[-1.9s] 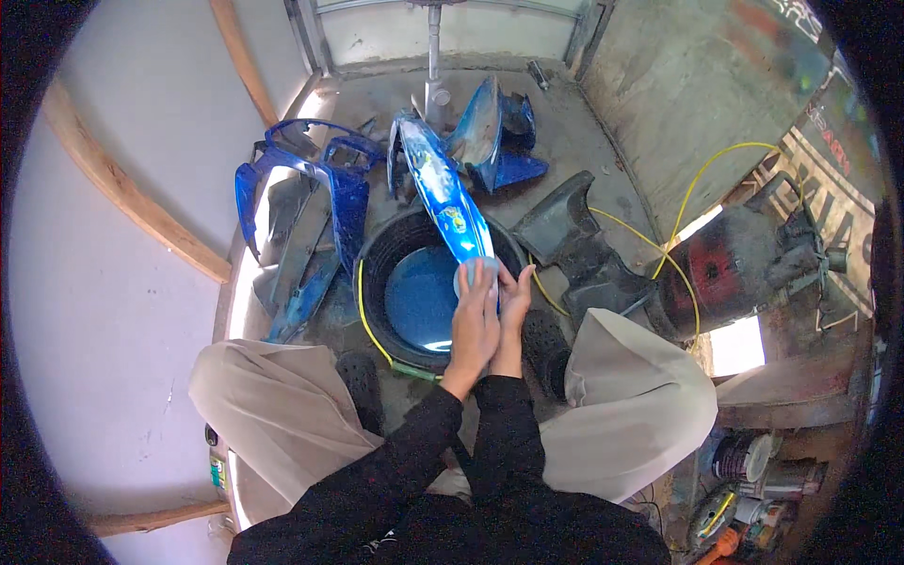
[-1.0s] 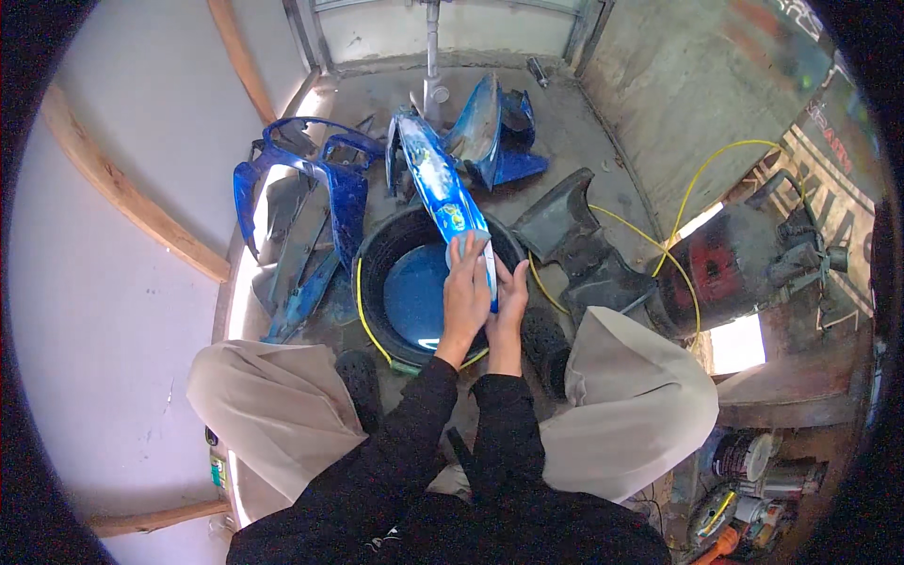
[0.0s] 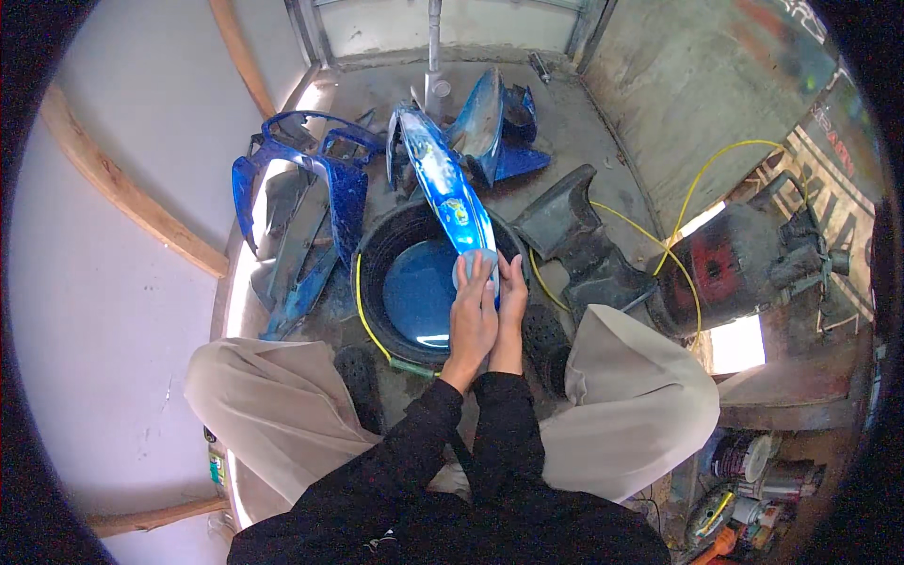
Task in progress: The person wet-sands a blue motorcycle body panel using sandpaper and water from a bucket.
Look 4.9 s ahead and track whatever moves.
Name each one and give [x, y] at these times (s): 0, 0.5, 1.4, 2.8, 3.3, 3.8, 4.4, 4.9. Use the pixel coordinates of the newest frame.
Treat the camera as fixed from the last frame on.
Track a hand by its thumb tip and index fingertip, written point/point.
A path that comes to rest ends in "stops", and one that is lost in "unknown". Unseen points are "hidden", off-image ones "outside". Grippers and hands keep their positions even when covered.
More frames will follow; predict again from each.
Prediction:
small gray piece of sandpaper: [476, 261] [474, 251] [471, 249] [466, 241] [461, 238] [465, 246] [458, 235] [457, 230]
left hand: [488, 282]/[487, 253] [486, 270]/[488, 245] [485, 265]/[486, 240] [477, 259]/[478, 234] [475, 253]/[477, 229] [476, 265]/[477, 241] [470, 253]/[472, 229] [470, 248]/[468, 226]

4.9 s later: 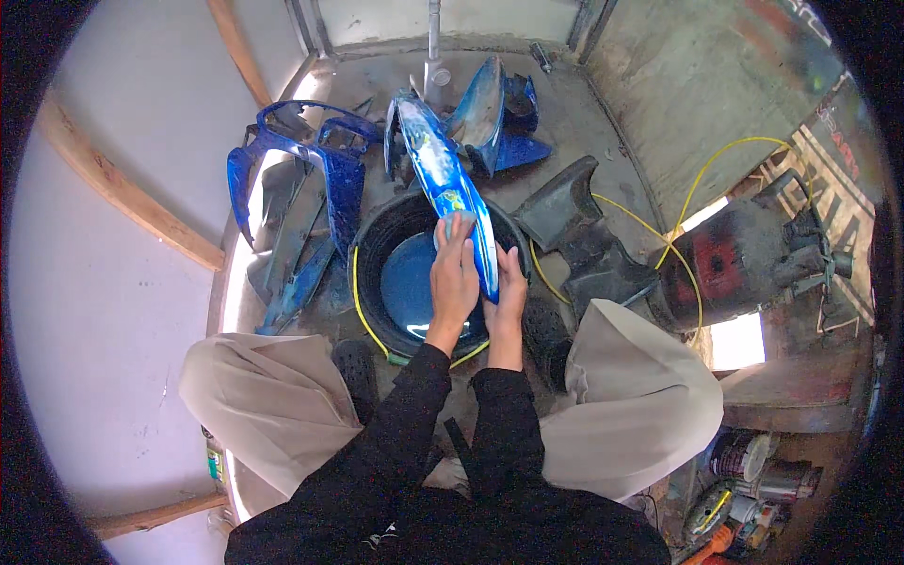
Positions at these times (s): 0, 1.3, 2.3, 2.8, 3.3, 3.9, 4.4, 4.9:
small gray piece of sandpaper: [455, 223] [471, 243] [450, 217] [451, 216] [452, 214] [455, 208] stops
left hand: [468, 242]/[467, 218] [484, 260]/[479, 233] [464, 232]/[466, 208] [468, 237]/[468, 214] [467, 231]/[467, 207] [471, 227]/[470, 204] stops
right hand: [518, 243]/[488, 236] [518, 243]/[492, 235] [512, 243]/[486, 235] [492, 252]/[489, 238] stops

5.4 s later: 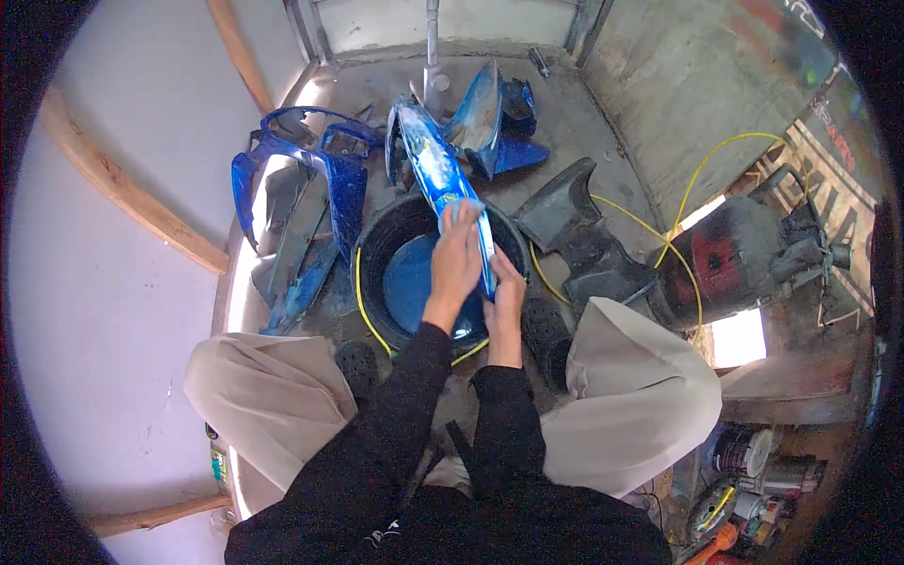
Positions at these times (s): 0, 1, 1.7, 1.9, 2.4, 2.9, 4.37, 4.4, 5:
long glossy blue motorcycle panel with sticker: [444, 184] [450, 188] [435, 175] [447, 185] [452, 185] [458, 192] [471, 205] stops
small gray piece of sandpaper: [460, 210] [481, 247] [447, 195] [456, 225] [460, 221] [456, 177] [510, 301] [509, 301] [507, 271]
left hand: [474, 226]/[476, 205] [491, 260]/[492, 235] [466, 211]/[465, 192] [478, 241]/[474, 219] [475, 236]/[473, 216] [456, 177]/[463, 176] [490, 286]/[509, 273] stops
right hand: [494, 253]/[490, 239] [498, 253]/[496, 239] [497, 248]/[487, 236] [501, 253]/[495, 240] [499, 253]/[493, 241] [509, 264]/[505, 248] [522, 271]/[515, 256] stops

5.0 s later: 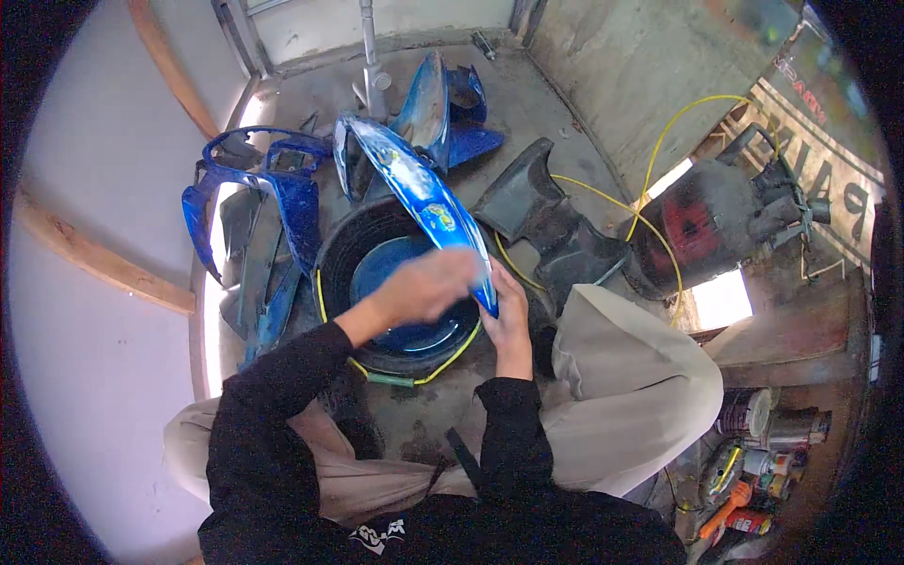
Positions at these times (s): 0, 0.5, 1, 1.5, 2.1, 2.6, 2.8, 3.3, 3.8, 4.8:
small gray piece of sandpaper: [473, 268] [465, 259] [442, 218] [488, 317] [483, 283] [460, 243] [485, 289] [452, 239] [480, 276] [458, 246]
left hand: [458, 287]/[473, 267] [450, 265]/[466, 250] [448, 249]/[456, 231] [467, 316]/[484, 301] [464, 286]/[471, 269] [446, 255]/[457, 239] [464, 290]/[479, 271] [444, 253]/[453, 238] [461, 280]/[469, 269] [450, 262]/[460, 253]
right hand: [490, 266]/[481, 250] [491, 262]/[480, 247] [493, 261]/[481, 246] [520, 258]/[477, 249] [529, 257]/[480, 247] [498, 259]/[482, 246] [499, 262]/[485, 249] [490, 265]/[481, 248] stops

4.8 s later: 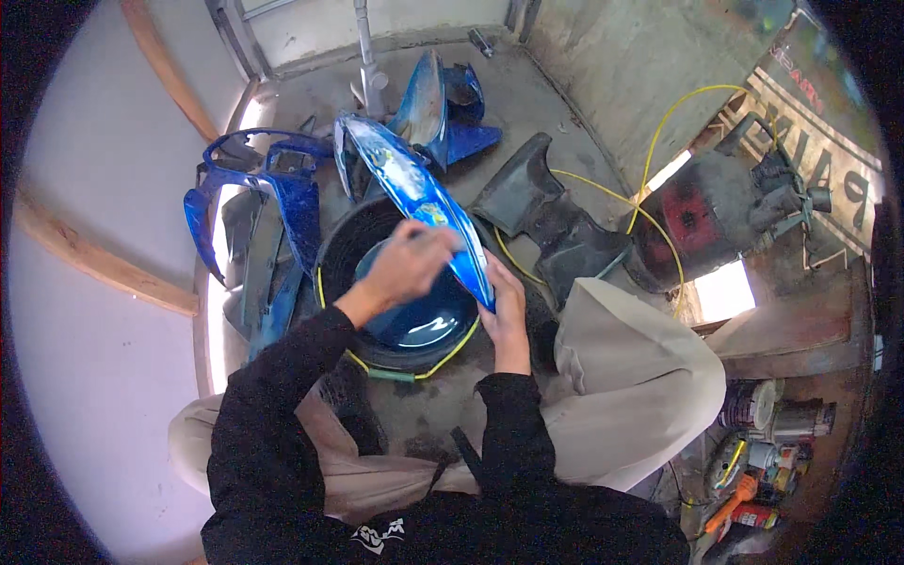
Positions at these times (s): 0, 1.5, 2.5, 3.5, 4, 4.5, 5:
small gray piece of sandpaper: [449, 243] [475, 293] [480, 298] [463, 266] [471, 276] [477, 293] [481, 297]
left hand: [441, 259]/[451, 250] [446, 290]/[460, 280] [457, 295]/[467, 283] [450, 280]/[460, 260] [456, 287]/[466, 266] [460, 303]/[474, 283] [464, 299]/[478, 280]

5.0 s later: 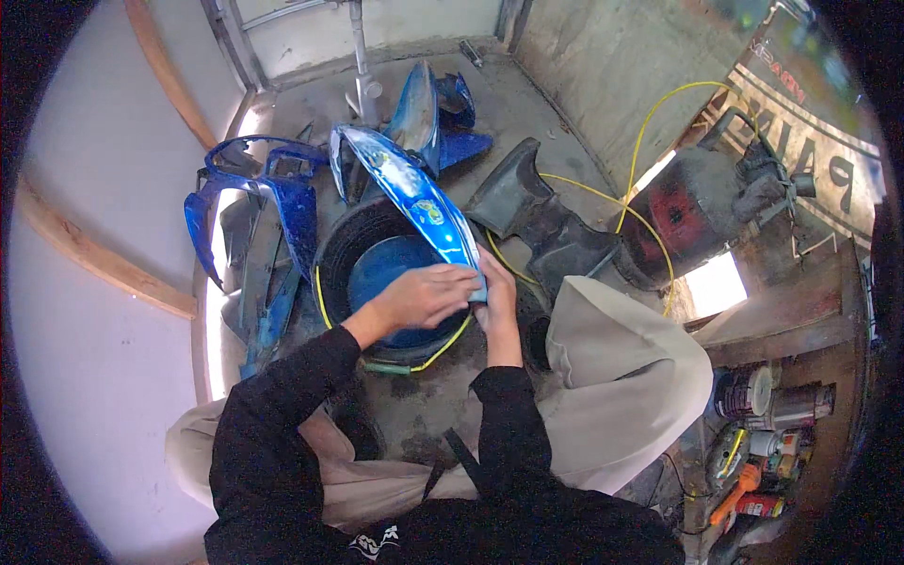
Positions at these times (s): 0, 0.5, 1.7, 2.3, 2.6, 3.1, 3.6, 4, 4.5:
small gray piece of sandpaper: [477, 290] [432, 225] [461, 262] [471, 284] [469, 283] [422, 203] [469, 256] [467, 256] [462, 261]
left hand: [461, 292]/[474, 273] [437, 255]/[445, 236] [448, 269]/[457, 252] [448, 282]/[457, 267] [448, 280]/[458, 263] [427, 217]/[433, 207] [446, 248]/[458, 235] [450, 266]/[461, 248] [457, 278]/[466, 261]
right hand: [480, 256]/[470, 240] [482, 254]/[472, 240] [482, 255]/[473, 241] [482, 256]/[471, 241] [483, 256]/[473, 241] [481, 255]/[470, 241] [486, 256]/[476, 242] [484, 255]/[474, 241] [518, 248]/[473, 241]

